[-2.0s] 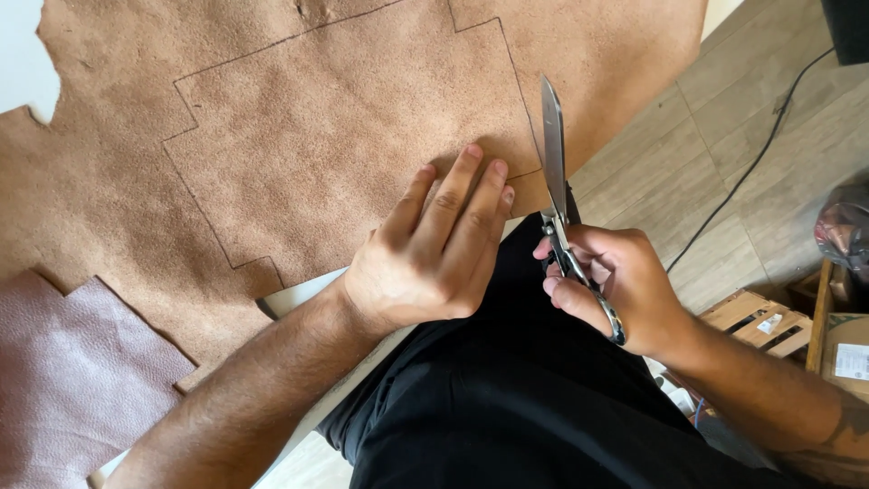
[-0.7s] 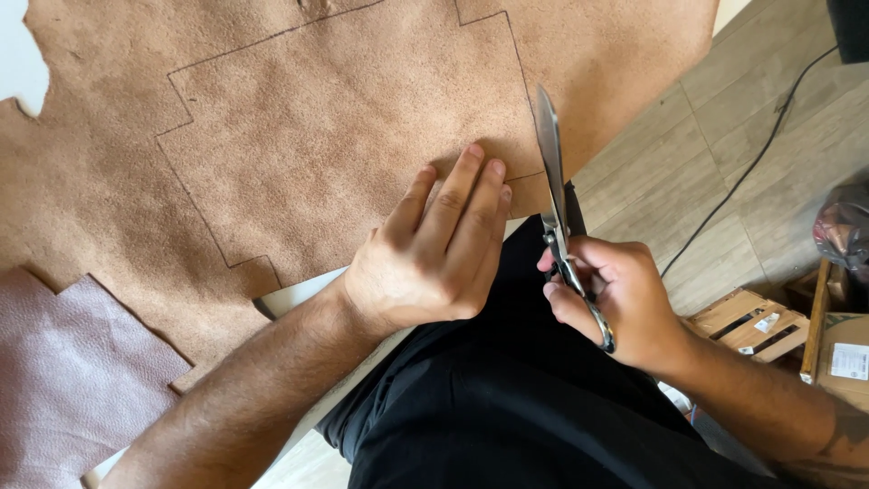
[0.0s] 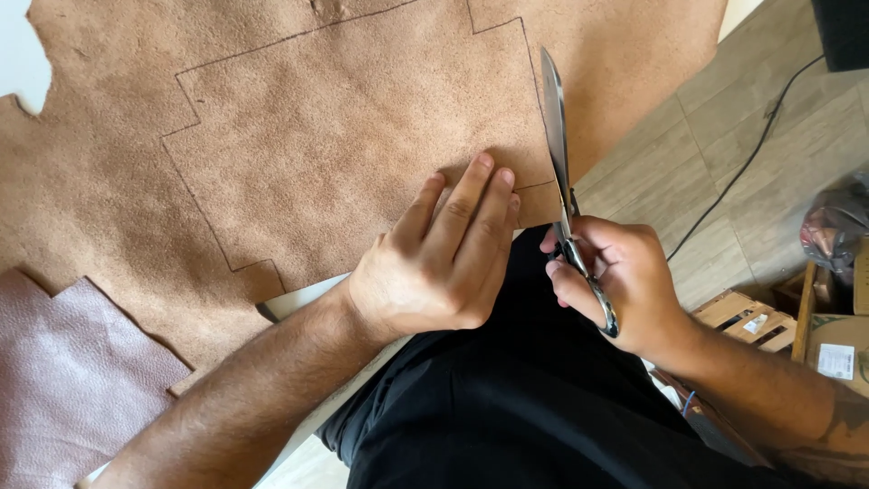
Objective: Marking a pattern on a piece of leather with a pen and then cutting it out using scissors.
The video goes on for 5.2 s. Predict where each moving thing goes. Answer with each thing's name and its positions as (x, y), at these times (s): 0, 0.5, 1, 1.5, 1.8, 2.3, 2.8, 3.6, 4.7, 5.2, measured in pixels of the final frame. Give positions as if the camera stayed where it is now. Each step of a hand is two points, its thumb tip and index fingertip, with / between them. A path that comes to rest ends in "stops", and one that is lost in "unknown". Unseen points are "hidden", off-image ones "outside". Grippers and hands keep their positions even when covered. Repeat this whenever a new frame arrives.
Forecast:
large metal scissors: (565, 217) (566, 216) (569, 192) (567, 199) (571, 191) (577, 165) (574, 161) (572, 161) (478, 29) outside
tan suede leather with a drawn pattern: (367, 147) (367, 148) (364, 149) (366, 150) (366, 150) (365, 150) (364, 149) (366, 150) (294, 156) (173, 145)
left hand: (505, 224)/(513, 200) (508, 232)/(513, 205) (507, 239)/(517, 207) (501, 244)/(515, 207) (502, 252)/(518, 212) (500, 263)/(520, 213) (502, 265)/(519, 215) (495, 265)/(516, 215) (471, 241)/(480, 209) (394, 190)/(403, 161)
right hand: (550, 264)/(546, 257) (547, 271)/(540, 251) (552, 245)/(556, 247) (552, 248)/(556, 256) (554, 250)/(555, 246) (555, 224)/(554, 215) (552, 225)/(554, 218) (535, 217)/(556, 230) (488, 119)/(522, 116) (385, 10)/(433, 0)

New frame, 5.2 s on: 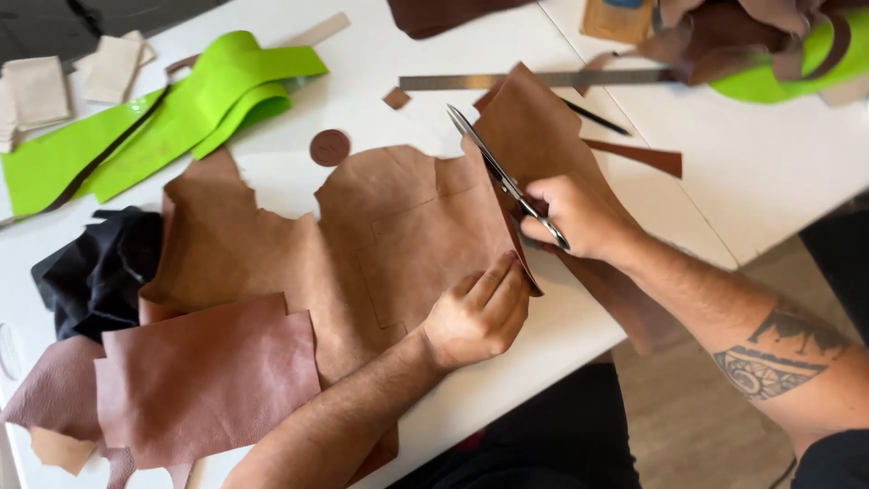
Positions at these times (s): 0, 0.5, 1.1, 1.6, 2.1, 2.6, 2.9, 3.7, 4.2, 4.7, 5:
large metal scissors: (508, 183) (501, 162) (588, 174) (532, 426) (436, 392) (433, 395) (456, 417) (529, 475) (500, 430) (508, 438) (493, 426)
tan suede leather with a drawn pattern: (432, 251) (428, 259) (478, 279) (485, 281) (461, 302) (465, 307) (488, 312) (510, 307) (505, 312) stops
reddish-brown notched leather panel: (206, 380) (206, 380) (206, 380) (206, 380) (206, 380) (206, 380) (260, 382) (279, 436) (273, 432) stops
left hand: (523, 294)/(527, 285) (518, 292)/(520, 288) (533, 365)/(538, 328) (393, 392)/(375, 380) (385, 395)/(379, 397) (392, 406)/(388, 408) (423, 425)/(408, 424) (456, 420)/(420, 330) stops
right hand: (517, 226)/(543, 227) (515, 202)/(531, 201) (577, 217)/(578, 199) (553, 477)/(547, 461) (446, 440)/(458, 446) (439, 448)/(451, 458) (454, 472)/(464, 479) outside (494, 482)/(494, 461) (512, 481)/(510, 472) (488, 477)/(488, 458)

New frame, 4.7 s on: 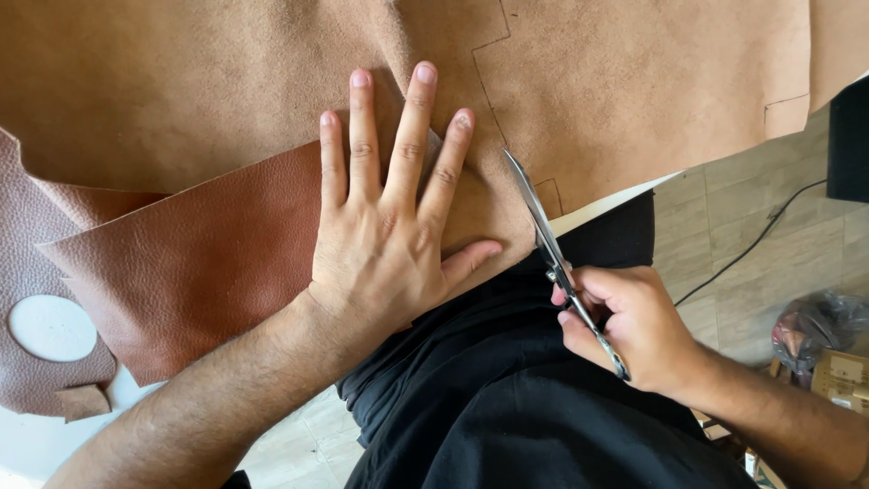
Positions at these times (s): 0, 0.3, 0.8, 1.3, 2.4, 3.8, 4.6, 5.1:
large metal scissors: (558, 269) (545, 255) (540, 252) (539, 258) (540, 241) (539, 219) (536, 190) (537, 194)
tan suede leather with a drawn pattern: (638, 75) (634, 77) (620, 82) (625, 85) (621, 85) (624, 78) (612, 75) (615, 70)
right hand: (560, 316)/(557, 306) (537, 313)/(533, 292) (528, 304)/(525, 291) (529, 308)/(528, 302) (531, 294)/(529, 288) (530, 272)/(527, 269) (525, 250)/(527, 249) (536, 255)/(531, 253)

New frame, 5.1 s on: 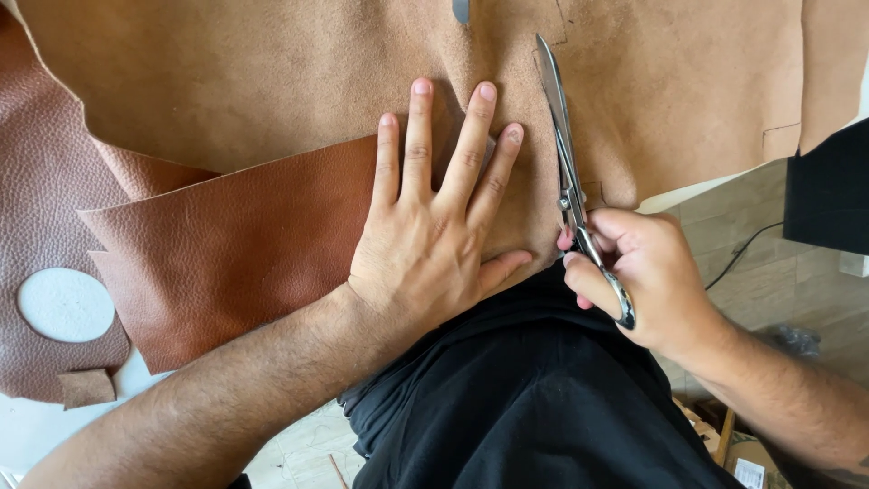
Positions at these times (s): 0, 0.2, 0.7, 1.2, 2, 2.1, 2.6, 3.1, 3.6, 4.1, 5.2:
large metal scissors: (573, 201) (575, 202) (621, 221) (575, 170) (574, 170) (570, 154) (567, 144) (568, 142) (568, 126) (579, 91) (520, 30)
tan suede leather with a drawn pattern: (672, 88) (673, 85) (675, 85) (678, 72) (676, 77) (673, 73) (671, 74) (674, 75) (672, 73) (665, 54) outside
right hand: (568, 258)/(562, 257) (568, 258)/(561, 254) (626, 285)/(610, 284) (565, 233)/(572, 239) (562, 232)/(572, 240) (559, 223)/(573, 234) (556, 209)/(574, 230) (559, 214)/(569, 226) (556, 196)/(571, 215) (587, 167)/(578, 153) (586, 62)/(611, 45)

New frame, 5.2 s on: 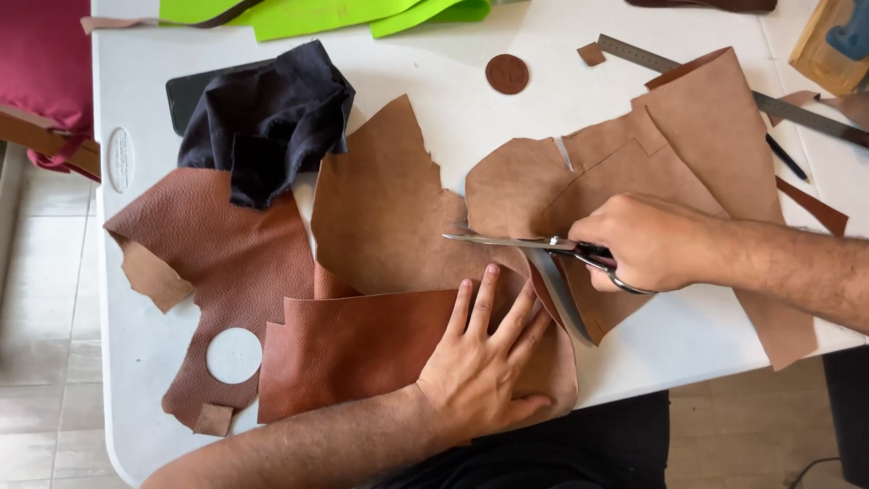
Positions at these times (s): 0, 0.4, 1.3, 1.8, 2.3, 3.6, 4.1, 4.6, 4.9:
large metal scissors: (557, 244) (542, 243) (699, 188) (781, 412) (699, 471) outside outside outside outside
tan suede leather with a drawn pattern: (631, 197) (617, 184) (591, 198) (591, 198) (591, 198) (632, 294) (623, 312) (639, 342) (641, 358)
left hand: (547, 409)/(552, 308) (551, 406)/(556, 309) (547, 403)/(547, 305) (497, 215)/(496, 196) (507, 153)/(493, 93) (582, 407)/(559, 354) (596, 463)/(540, 401) (600, 487)/(578, 427) outside/(573, 433)
right hand: (597, 270)/(612, 264) (585, 267)/(594, 255) (680, 237)/(678, 211) (732, 432)/(728, 397) outside/(667, 464) outside outside outside outside

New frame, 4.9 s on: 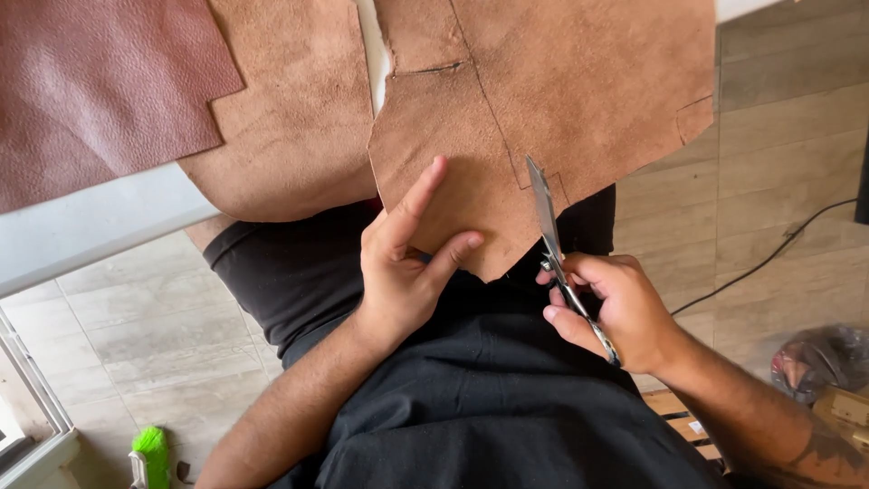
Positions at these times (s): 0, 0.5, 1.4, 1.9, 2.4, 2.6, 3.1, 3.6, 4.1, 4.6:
tan suede leather with a drawn pattern: (584, 68) (586, 87) (591, 106) (591, 106) (594, 105) (593, 110) stops
left hand: (479, 236)/(434, 162) (475, 243)/(425, 167) (491, 260)/(447, 182) (491, 260)/(449, 181) (493, 265)/(450, 186) (492, 267)/(452, 187) (489, 269)/(450, 189) (480, 257)/(445, 186) (471, 223)/(447, 174) (468, 231)/(446, 185)
right hand: (546, 310)/(548, 293) (553, 318)/(551, 305) (550, 309)/(546, 293) (550, 310)/(546, 297) (549, 304)/(549, 296) (542, 295)/(550, 293) (543, 294)/(553, 291) (544, 297)/(549, 293) (546, 291)/(559, 287) (544, 282)/(568, 289)

